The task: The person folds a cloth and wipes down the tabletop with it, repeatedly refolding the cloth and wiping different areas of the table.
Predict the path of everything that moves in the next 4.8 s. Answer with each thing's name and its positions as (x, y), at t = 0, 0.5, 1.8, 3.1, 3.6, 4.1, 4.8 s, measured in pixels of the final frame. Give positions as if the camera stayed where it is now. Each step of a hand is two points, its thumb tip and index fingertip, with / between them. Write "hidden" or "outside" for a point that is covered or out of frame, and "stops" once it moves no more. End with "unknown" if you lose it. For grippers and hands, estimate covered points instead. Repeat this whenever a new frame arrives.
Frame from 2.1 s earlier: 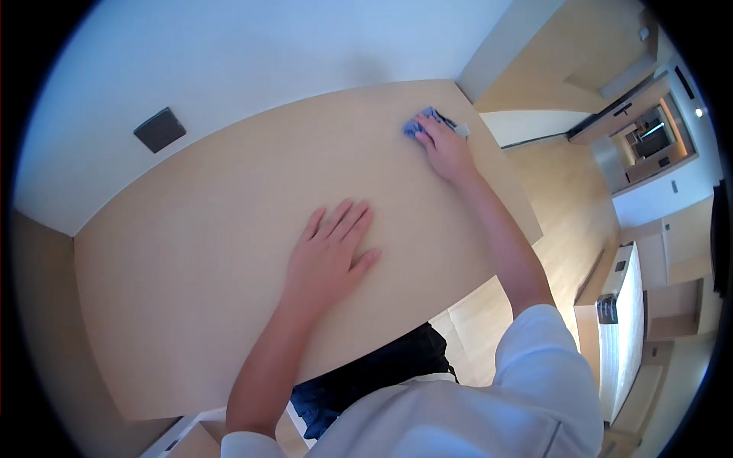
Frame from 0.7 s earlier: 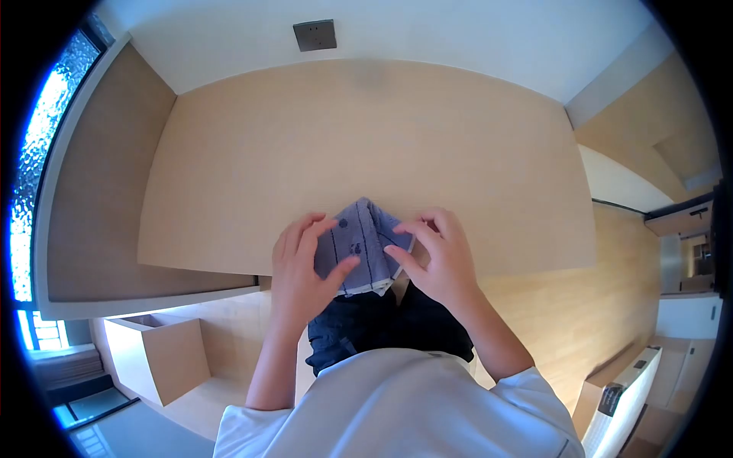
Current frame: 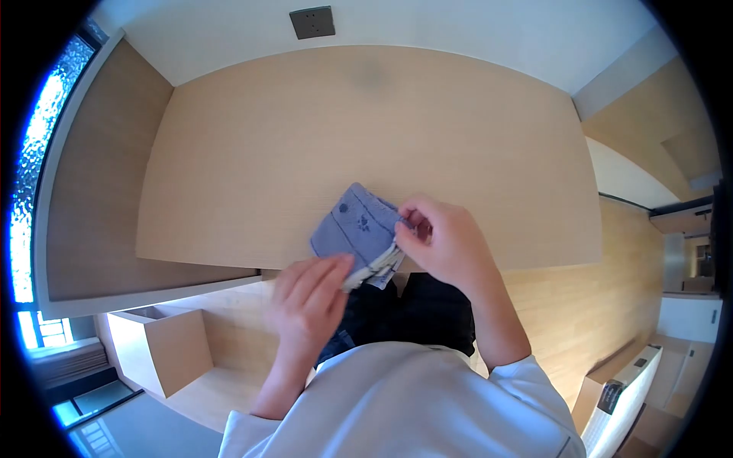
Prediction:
blue patterned cloth: (360, 235) (368, 242) (369, 65) (402, 218) (410, 257) (443, 223) (430, 160)
left hand: (336, 286)/(347, 263) (350, 291)/(363, 272) (365, 86)/(360, 60) (391, 265)/(390, 218) (377, 285)/(399, 254) (420, 242)/(408, 205) (389, 118)/(385, 97)
right hand: (399, 230)/(405, 223) (411, 261)/(406, 236) (365, 76)/(369, 56) (401, 261)/(404, 211) (434, 291)/(424, 262) (452, 204)/(460, 179) (420, 169)/(420, 136)

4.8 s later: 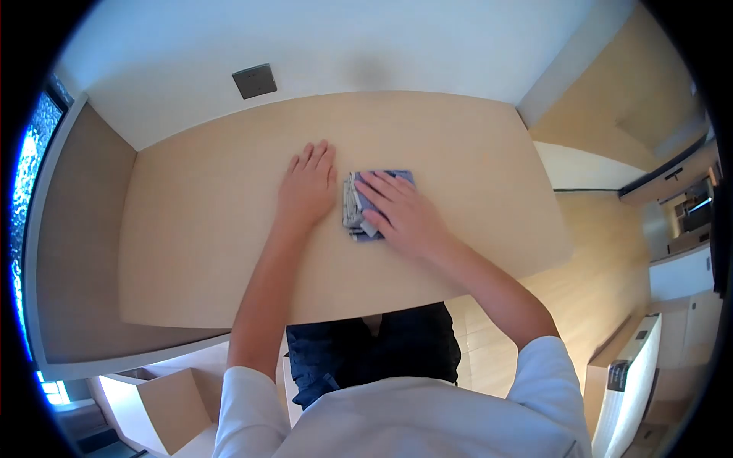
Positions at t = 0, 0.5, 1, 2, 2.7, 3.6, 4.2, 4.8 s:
blue patterned cloth: (374, 204) (352, 111) (361, 163) (374, 179) (372, 182) (370, 164) (358, 202) (412, 170)
left hand: (333, 168)/(328, 147) (333, 171)/(328, 149) (342, 161)/(334, 141) (359, 206)/(353, 199) (356, 198)/(333, 146) (331, 176)/(339, 159) (326, 198)/(343, 183) (328, 175)/(328, 155)
right hand: (366, 215)/(362, 182) (348, 103)/(345, 92) (362, 171)/(353, 150) (394, 208)/(398, 203) (393, 173)/(403, 143) (402, 173)/(404, 148) (367, 228)/(354, 198) (405, 173)/(417, 152)

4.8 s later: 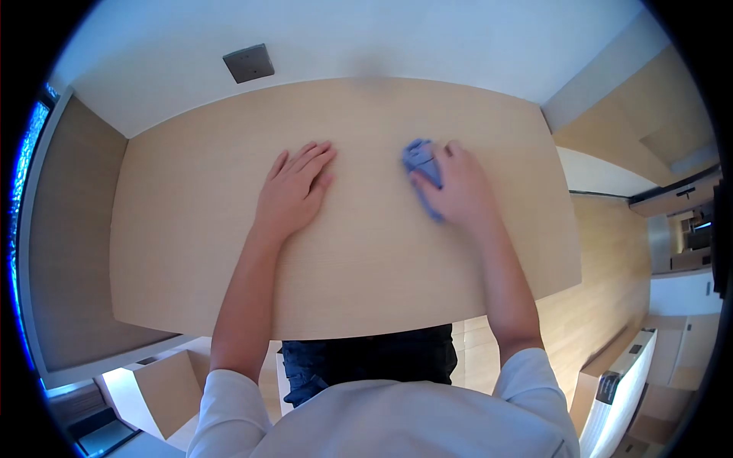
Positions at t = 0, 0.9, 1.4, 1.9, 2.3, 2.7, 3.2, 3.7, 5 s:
blue patterned cloth: (424, 174) (424, 154) (355, 215) (479, 129) (430, 160) (369, 228) (392, 256) (464, 141) (403, 137)
left hand: (328, 175)/(329, 150) (320, 165)/(307, 180) (321, 165)/(304, 186) (324, 168)/(308, 188) (322, 164)/(305, 184) (326, 168)/(313, 185) (329, 168)/(314, 184) (327, 165)/(323, 162) (319, 182)/(320, 160)
right hand: (416, 178)/(431, 154) (434, 153)/(444, 137) (370, 223)/(369, 197) (473, 128)/(494, 118) (414, 181)/(423, 162) (364, 263)/(360, 240) (384, 238)/(384, 216) (459, 137)/(476, 120) (398, 149)/(407, 121)

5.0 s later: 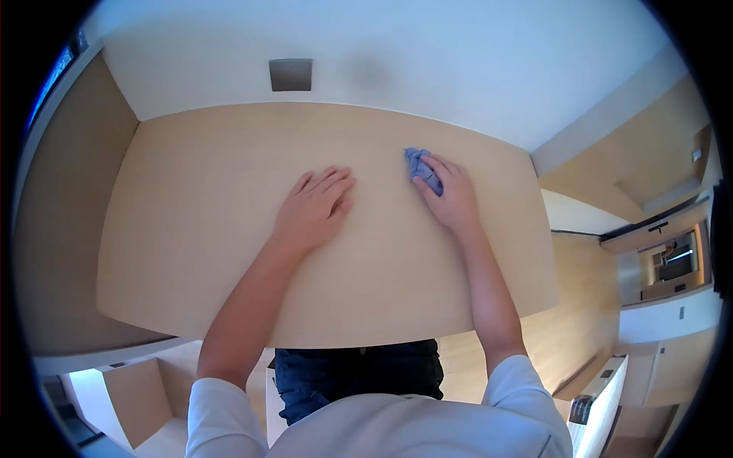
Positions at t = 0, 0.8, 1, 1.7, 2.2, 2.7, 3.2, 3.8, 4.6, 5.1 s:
blue patterned cloth: (423, 171) (430, 186) (394, 215) (434, 178) (392, 206) (400, 198) (413, 189) (364, 250) (396, 206) (412, 188)
left hand: (347, 201)/(349, 181) (339, 198)/(336, 167) stops
right hand: (418, 181)/(427, 158) (420, 202)/(425, 181) (390, 235)/(388, 210) (425, 192)/(427, 172) (393, 226)/(386, 204) (396, 219)/(392, 196) (409, 206)/(406, 181) (369, 275)/(359, 247) (389, 227)/(394, 197) (404, 202)/(413, 177)

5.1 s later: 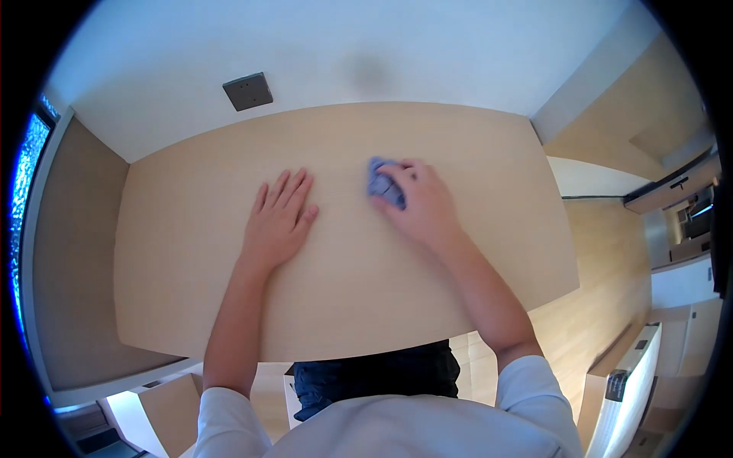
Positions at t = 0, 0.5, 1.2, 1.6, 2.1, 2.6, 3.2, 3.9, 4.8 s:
blue patterned cloth: (386, 183) (372, 200) (395, 180) (376, 211) (398, 224) (413, 190) (368, 235) (345, 240) (371, 199)
right hand: (379, 199)/(386, 171) (367, 221)/(366, 190) (390, 199)/(392, 169) (374, 234)/(370, 204) (411, 244)/(392, 217) (412, 216)/(407, 182) (383, 259)/(358, 230) (349, 266)/(331, 237) (371, 221)/(368, 194)

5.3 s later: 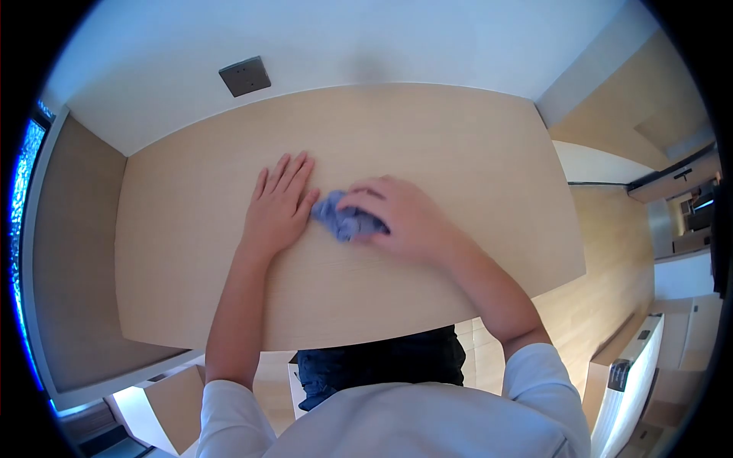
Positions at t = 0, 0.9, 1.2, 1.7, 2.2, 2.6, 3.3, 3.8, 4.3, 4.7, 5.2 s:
blue patterned cloth: (348, 216) (338, 255) (401, 158) (394, 165) (363, 212) (376, 208) (432, 189) (486, 158) (437, 195) (376, 268) (371, 321)
left hand: (313, 192)/(307, 159) (313, 193)/(308, 159) (314, 192)/(307, 159) (313, 191)/(307, 158) (313, 190)/(308, 160) (343, 208)/(362, 201) (356, 218)/(356, 205) (346, 217)/(352, 193) stops
right hand: (358, 236)/(346, 202) (352, 277)/(343, 249) (400, 174)/(413, 150) (392, 186)/(399, 160) (381, 220)/(372, 201) (386, 180)/(381, 160) (440, 184)/(450, 153) (476, 158)/(489, 147) (414, 208)/(430, 194) (351, 299)/(359, 276) (375, 306)/(385, 273)

